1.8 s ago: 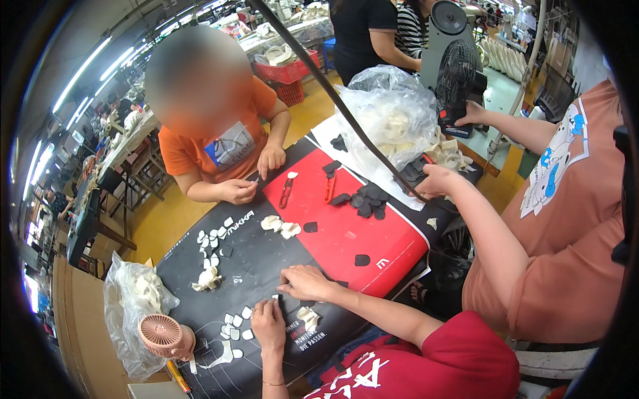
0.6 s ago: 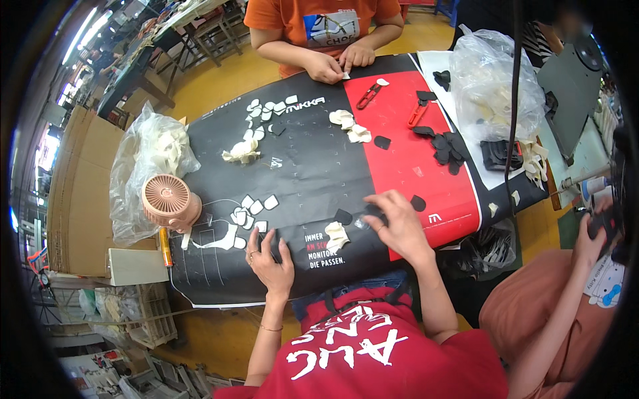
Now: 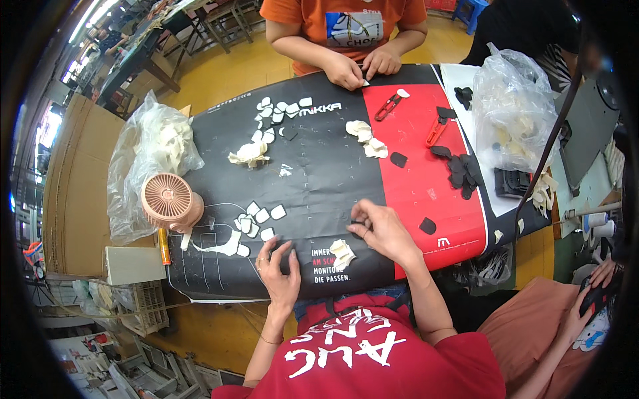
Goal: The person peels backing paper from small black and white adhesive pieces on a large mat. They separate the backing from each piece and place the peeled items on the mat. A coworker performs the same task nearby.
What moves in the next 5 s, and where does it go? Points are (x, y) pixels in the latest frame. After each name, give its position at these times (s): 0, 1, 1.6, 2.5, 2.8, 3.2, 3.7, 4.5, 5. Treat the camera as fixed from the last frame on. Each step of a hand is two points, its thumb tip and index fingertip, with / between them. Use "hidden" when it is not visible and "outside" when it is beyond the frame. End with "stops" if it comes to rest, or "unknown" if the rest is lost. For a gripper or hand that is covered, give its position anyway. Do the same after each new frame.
small black patch: (356, 221) (335, 205) (335, 205) (335, 205) (335, 205) (335, 205) (335, 205) hidden hidden
small white adhesive pad: hidden hidden hidden (351, 243) (349, 238) (343, 234) (343, 225) (340, 204) (340, 205)
left hand: (293, 253)/(289, 243) (319, 217)/(315, 214) (336, 250)/(331, 247) (331, 249)/(326, 245) (341, 248)/(337, 228) (337, 235)/(336, 233) (338, 229)/(336, 225) (338, 222)/(335, 207) (337, 222)/(333, 208)
right hand: (350, 227)/(354, 215) (351, 248)/(352, 235) (350, 254)/(351, 244) (359, 245)/(364, 241) (359, 238)/(363, 235) (347, 242)/(352, 220) (347, 224)/(347, 221) (344, 201)/(349, 200) (342, 203)/(349, 205)

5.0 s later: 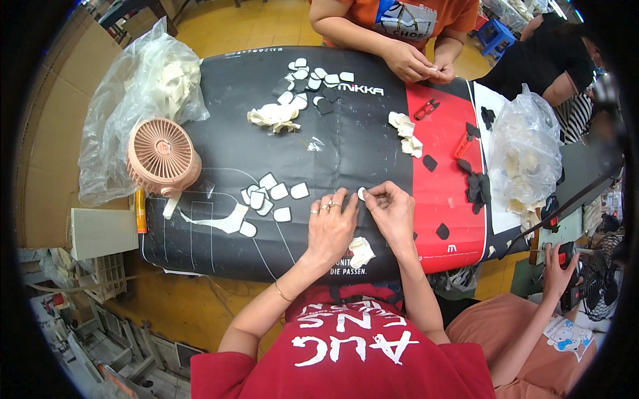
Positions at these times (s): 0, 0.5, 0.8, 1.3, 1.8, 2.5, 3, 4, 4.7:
clump of white adhesive pieces on backing paper: (360, 251) (360, 251) (360, 251) (360, 251) (360, 251) (360, 251) (360, 251) (352, 228) (362, 231)
small white adhesive pad: (362, 194) (361, 193) (364, 193) (365, 195) (366, 195) (360, 194) (308, 193) stops
small black patch: hidden hidden hidden hidden hidden hidden (402, 223) (374, 199) (374, 199)
left hand: (354, 211)/(354, 195) (353, 213)/(354, 192) (351, 213)/(355, 191) (351, 214)/(355, 195) (350, 214)/(354, 194) (357, 202)/(347, 194) (298, 204)/(288, 198) (338, 226)/(339, 222) (351, 238)/(353, 233)
right hand: (365, 192)/(370, 195) (363, 192)/(369, 195) (364, 192)/(375, 179) (373, 192)/(385, 176) (374, 194)/(380, 182) (420, 201)/(430, 182) (391, 230)/(398, 208) (373, 240)/(378, 236) (366, 245)/(372, 239)

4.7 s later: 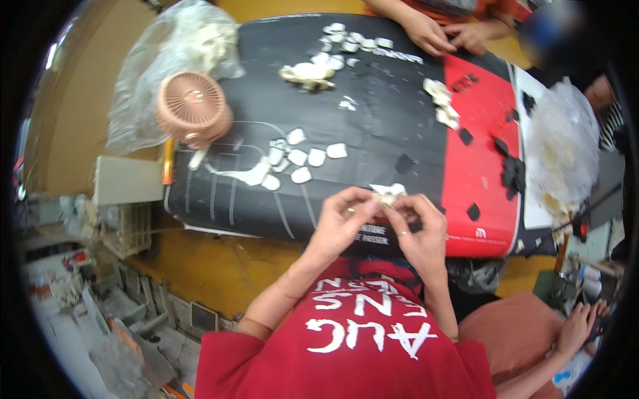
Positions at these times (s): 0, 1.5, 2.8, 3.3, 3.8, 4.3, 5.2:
pink desk fan: (194, 109) (248, 31) stops
clump of white adhesive pieces on backing paper: (387, 195) (381, 176) stops
small white adhesive pad: hidden (428, 196) (416, 208) (402, 210) (427, 202) (429, 198) (417, 162)
small white adhesive pad: hidden hidden (414, 212) (400, 214) (396, 208) stops
left hand: (376, 202)/(379, 198) (269, 26)/(213, 43) (400, 218)/(406, 205) (391, 213)/(394, 208) (384, 210)/(386, 199) (393, 170)/(406, 156) (395, 166)/(392, 156)
right hand: (391, 212)/(397, 207) (433, 198)/(440, 196) (420, 210)/(421, 205) (402, 218)/(402, 198) (432, 203)/(427, 191) (432, 200)/(428, 184) (416, 161)/(416, 155)

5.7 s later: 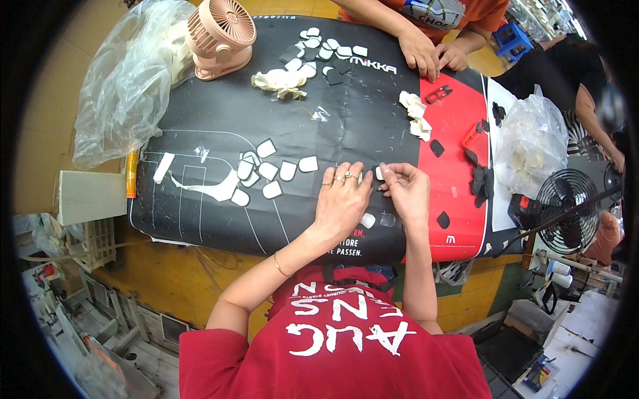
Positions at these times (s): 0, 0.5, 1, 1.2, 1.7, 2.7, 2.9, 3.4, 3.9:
left hand: (367, 191)/(369, 173) (367, 193)/(369, 174) (364, 194)/(366, 173) (365, 194)/(366, 173) (364, 192)/(368, 174) (357, 203)/(368, 177) stops
right hand: (383, 167)/(384, 171) (384, 168)/(386, 170) (381, 172)/(400, 159) (381, 171)/(400, 158) (380, 170)/(399, 158) (383, 175)/(402, 151) (384, 175)/(402, 158) (380, 175)/(397, 159) (377, 173)/(392, 158)

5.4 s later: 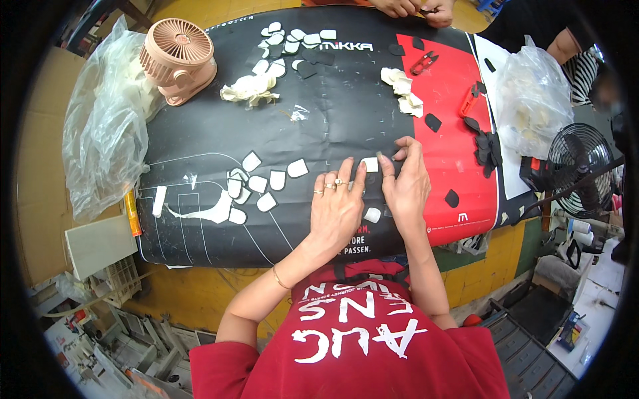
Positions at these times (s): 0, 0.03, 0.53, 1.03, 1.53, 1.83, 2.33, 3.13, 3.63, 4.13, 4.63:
small black patch: hidden hidden hidden (364, 175) (222, 183) (210, 171) stops
small white adhesive pad: (372, 214) (372, 214) (372, 214) (372, 214) (372, 214) (373, 214) (384, 218) (439, 208) (412, 168) (393, 153) (382, 161)
small black patch: (416, 210) (416, 210) (416, 210) (416, 210) (416, 210) (416, 210) (416, 210) (404, 176) (383, 153) (384, 160) (381, 167)
left hand: (355, 197)/(359, 165) (355, 197)/(359, 165) (354, 193)/(360, 166) (345, 185)/(340, 156) (237, 188)/(216, 171) (351, 223)/(351, 203) (372, 221)/(370, 205) (397, 192)/(409, 181) (380, 168)/(387, 154) (371, 170)/(374, 154) (369, 183)/(372, 162)
right hand: (382, 157)/(399, 143) (383, 156)/(399, 143) (389, 153)/(395, 152) (360, 179)/(368, 168) (369, 228)/(383, 204) (371, 221)/(374, 210) (393, 215)/(382, 208) (441, 210)/(441, 203) (416, 170)/(414, 163) (395, 152)/(397, 152) (383, 156)/(385, 159)

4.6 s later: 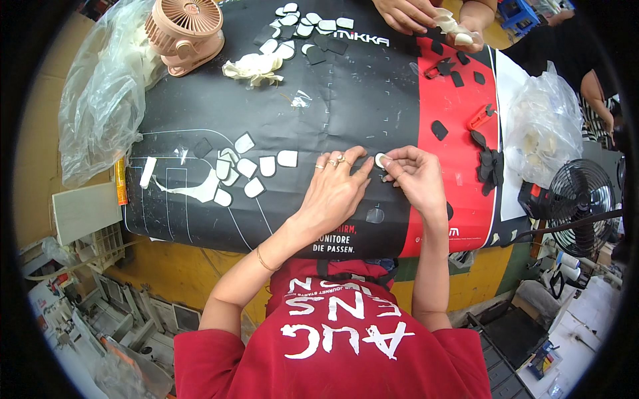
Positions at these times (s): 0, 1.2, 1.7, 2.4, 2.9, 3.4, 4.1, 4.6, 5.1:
clump of white adhesive pieces on backing paper: (335, 190) (335, 190) (335, 190) (335, 190) (335, 190) (335, 190) (332, 192) (330, 196) (351, 200)
small white adhesive pad: (380, 161) (380, 161) (379, 160) (380, 158) (371, 144) (298, 137) (254, 155) stops
small black patch: (448, 211) (448, 211) (448, 211) (448, 211) (448, 211) (429, 207) (371, 171) stops
left hand: (364, 182)/(370, 161) (359, 182)/(371, 157) (359, 182)/(370, 158) (359, 179)/(368, 158) (373, 152)/(369, 136) (302, 141)/(300, 126) (318, 206)/(306, 195) (323, 208)/(313, 185) (334, 184)/(331, 193)
right hand: (382, 157)/(384, 159) (387, 157)/(393, 165) (388, 157)/(394, 162) (394, 151)/(417, 137) (456, 194)/(464, 190) (424, 209)/(433, 207) (345, 202)/(352, 197) (333, 198)/(341, 193) (356, 219)/(361, 218)

